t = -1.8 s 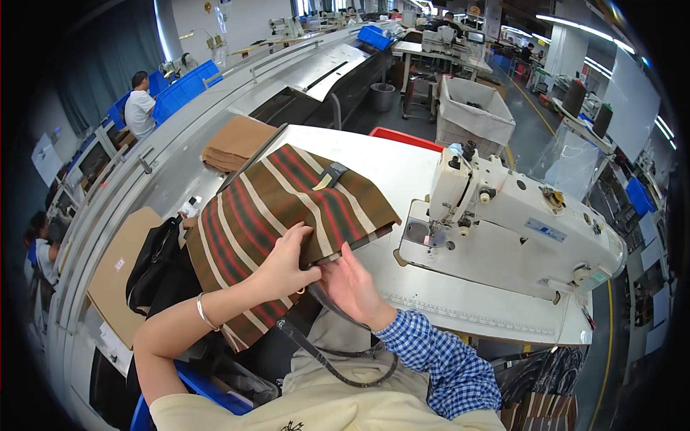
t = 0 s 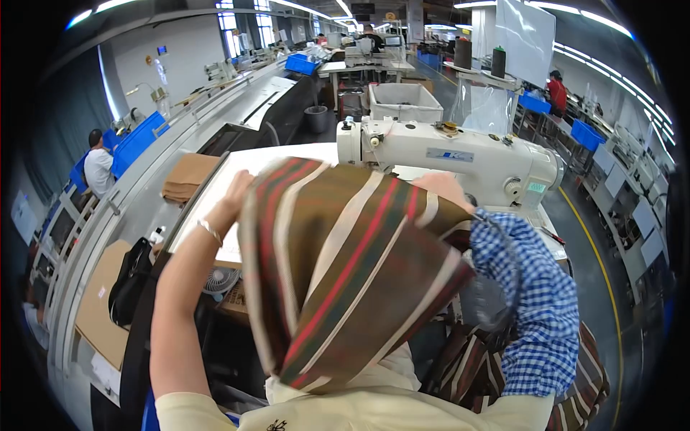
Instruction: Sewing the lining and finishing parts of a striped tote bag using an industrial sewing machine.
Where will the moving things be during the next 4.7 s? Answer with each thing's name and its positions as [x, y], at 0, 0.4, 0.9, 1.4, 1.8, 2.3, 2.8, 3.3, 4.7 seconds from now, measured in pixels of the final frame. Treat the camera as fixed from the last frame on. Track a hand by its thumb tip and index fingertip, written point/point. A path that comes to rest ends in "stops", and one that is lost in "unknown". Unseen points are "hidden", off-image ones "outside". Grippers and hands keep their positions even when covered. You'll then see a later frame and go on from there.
brown striped tote bag: [350, 264] [359, 272] [353, 269] [352, 260] [357, 272] [356, 286] [354, 274] [355, 283] [365, 280]
left hand: [260, 190]/[261, 188] [302, 160]/[303, 159] [363, 319]/[389, 289] [367, 326]/[398, 293] [350, 231]/[352, 213] [353, 264]/[358, 236] [257, 149]/[265, 139] [263, 160]/[264, 152] [336, 299]/[363, 267]
right hand: [402, 200]/[415, 197] [409, 212]/[407, 208] [404, 219]/[426, 225] [401, 261]/[403, 242] [368, 255]/[371, 222] [369, 264]/[366, 222] [381, 268]/[365, 230] [374, 269]/[361, 233] [387, 286]/[369, 251]

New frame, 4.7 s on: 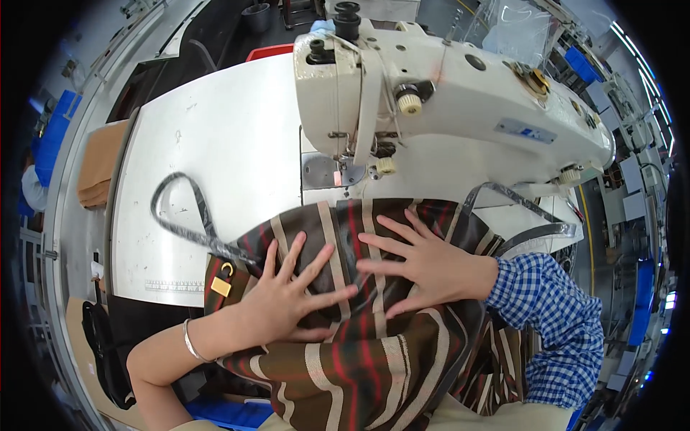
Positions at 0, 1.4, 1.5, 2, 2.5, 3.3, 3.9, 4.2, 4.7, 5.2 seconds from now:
brown striped tote bag: [361, 307] [342, 323] [340, 322] [342, 320] [343, 320] [347, 314] [343, 291] [340, 289] [339, 286] [338, 282]
left hand: [327, 333]/[355, 286] [331, 238]/[327, 236] [330, 240]/[327, 237] [335, 241]/[332, 231] [334, 238]/[330, 232] [347, 229]/[337, 228] [335, 211]/[318, 193] [324, 232]/[345, 200] [326, 231]/[345, 196] [324, 223]/[343, 190]
right hand: [392, 308]/[360, 261] [344, 236]/[363, 230] [345, 236]/[364, 230] [347, 234]/[353, 220] [350, 227]/[352, 214] [343, 210]/[350, 214] [342, 186]/[353, 192] [345, 189]/[349, 189] [385, 202]/[384, 200] [381, 200]/[380, 201]

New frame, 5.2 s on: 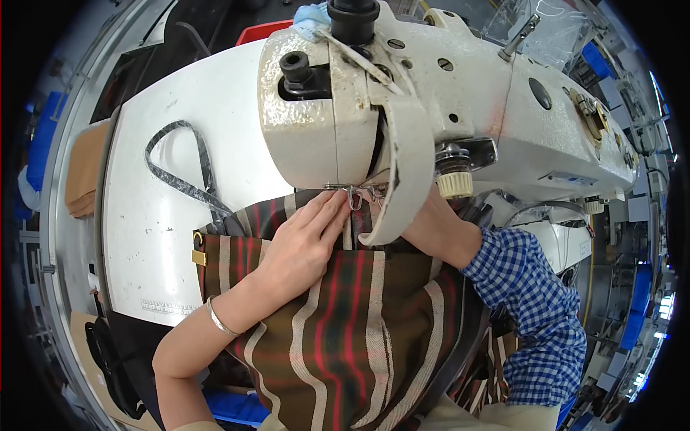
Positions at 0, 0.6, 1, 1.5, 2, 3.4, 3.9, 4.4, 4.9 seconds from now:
brown striped tote bag: [340, 302] [346, 302] [344, 299] [344, 298] [341, 298] [352, 298] [348, 298] [352, 293] [350, 289]
right hand: [387, 210]/[387, 210] [384, 219]/[376, 203] [393, 196]/[393, 190] [387, 202]/[387, 203] [389, 204]/[392, 206] [421, 175]/[412, 177] [378, 247]/[371, 223] [378, 241]/[370, 216] [370, 258]/[360, 222]

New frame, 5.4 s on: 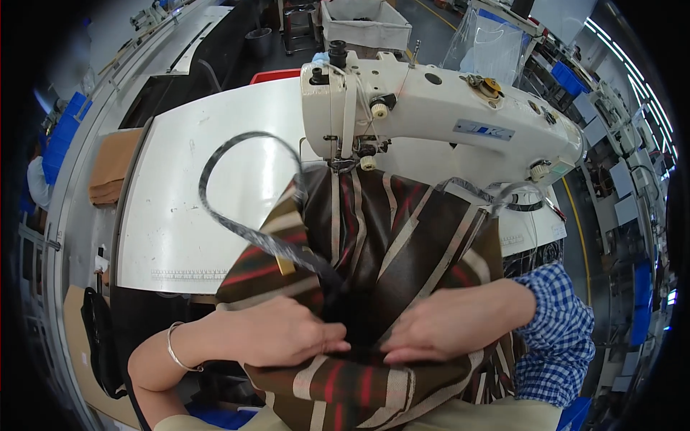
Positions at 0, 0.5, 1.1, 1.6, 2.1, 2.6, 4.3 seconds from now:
brown striped tote bag: [361, 286] [357, 291] [345, 280] [344, 282] [347, 267] [339, 272] [347, 278]
left hand: [333, 346]/[316, 337] [344, 329]/[355, 316] [212, 211]/[198, 218] [306, 289]/[316, 258] [312, 286]/[300, 280] [302, 298]/[285, 279] [336, 219]/[342, 217]
right hand: [388, 348]/[397, 339] [366, 314]/[353, 289] [354, 281]/[352, 268] [372, 290]/[357, 266] [391, 272]/[385, 256] [375, 292]/[355, 268] [353, 245]/[354, 238]

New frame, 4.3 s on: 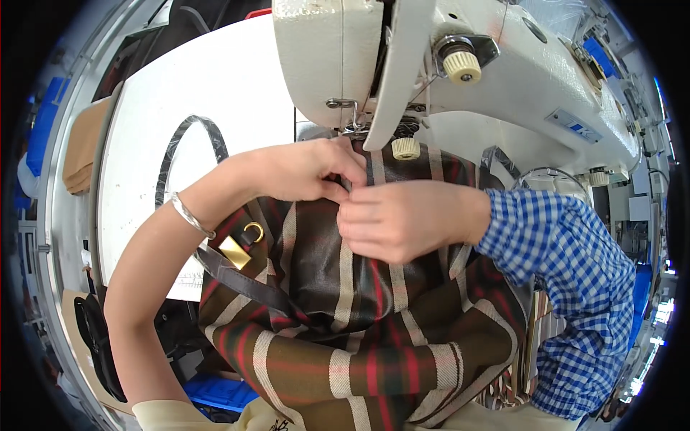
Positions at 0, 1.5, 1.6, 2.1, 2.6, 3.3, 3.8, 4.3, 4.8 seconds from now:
brown striped tote bag: [356, 286] [350, 266] [347, 268] [347, 273] [345, 268] [345, 270] [358, 269] [360, 270] [362, 256]
left hand: [343, 202]/[351, 198] [333, 239]/[351, 202] [332, 237]/[351, 200] [334, 241]/[350, 204] [333, 236]/[350, 196] [314, 221]/[341, 180] [345, 234]/[341, 179] [289, 305]/[282, 290] [306, 301]/[310, 272]
right hand: [365, 241]/[367, 232] [382, 283]/[358, 242] [383, 282]/[360, 242] [386, 285]/[358, 258] [385, 274]/[357, 248] [388, 245]/[366, 233] [395, 237]/[372, 209] [378, 316]/[397, 303] [384, 297]/[382, 282]

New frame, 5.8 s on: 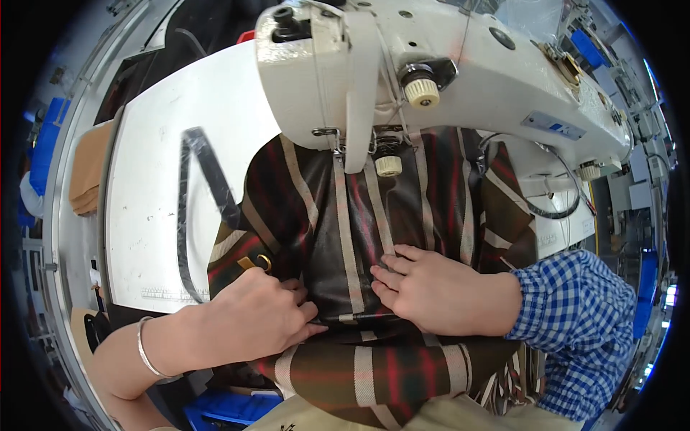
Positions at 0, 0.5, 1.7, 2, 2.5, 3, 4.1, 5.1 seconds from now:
brown striped tote bag: [356, 275] [361, 276] [358, 272] [352, 269] [348, 266] [344, 269] [356, 276] [363, 257]
left hand: [320, 335]/[289, 309] [342, 247]/[350, 245] [326, 266]/[344, 229] [336, 269]/[352, 231] [329, 267]/[345, 233] [326, 253]/[343, 220] [321, 223]/[338, 193] [339, 271]/[325, 241]
right hand: [405, 304]/[394, 288] [395, 332]/[389, 317] [374, 321]/[359, 266] [385, 305]/[364, 268] [383, 313]/[364, 274] [381, 300]/[362, 260] [376, 268]/[363, 230] [377, 297]/[388, 267]

